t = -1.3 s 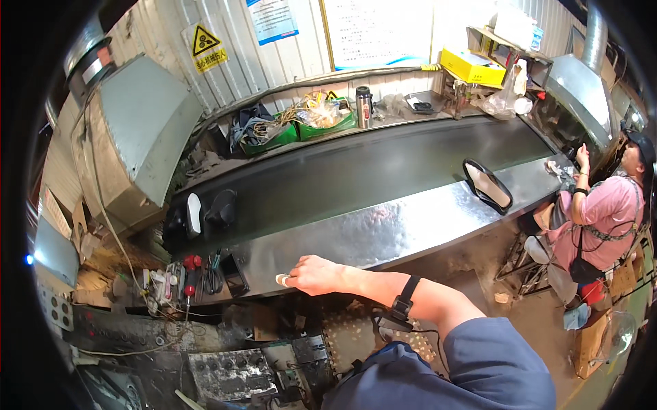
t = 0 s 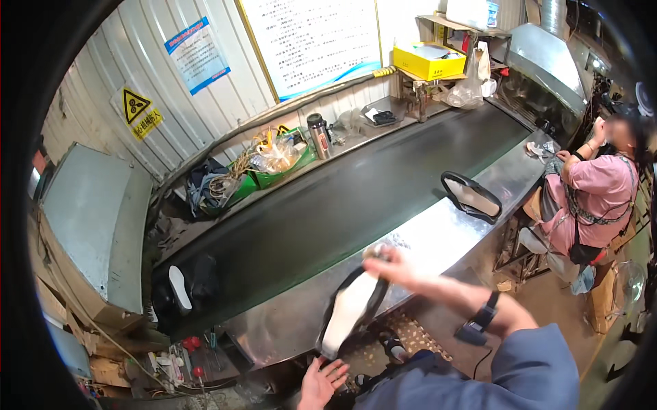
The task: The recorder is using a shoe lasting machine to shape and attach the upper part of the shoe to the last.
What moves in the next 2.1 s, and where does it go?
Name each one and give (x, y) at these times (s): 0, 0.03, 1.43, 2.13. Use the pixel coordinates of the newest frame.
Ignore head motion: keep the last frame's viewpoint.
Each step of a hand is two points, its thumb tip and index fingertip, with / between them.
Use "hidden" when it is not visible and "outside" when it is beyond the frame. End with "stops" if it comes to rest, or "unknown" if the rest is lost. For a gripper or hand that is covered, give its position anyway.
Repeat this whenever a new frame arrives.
black shoe on a last with white insole: (352, 307) (359, 292) (397, 158) (397, 158)
loose black shoe upper: (204, 277) (204, 277) (204, 277) (319, 275)
left hand: (311, 365)/(323, 359) (309, 364)/(319, 359) (223, 302)/(206, 289) (198, 300)/(181, 300)
right hand: (361, 272)/(358, 267) (371, 252)/(368, 247) (332, 299)/(349, 270) (326, 274)/(337, 268)

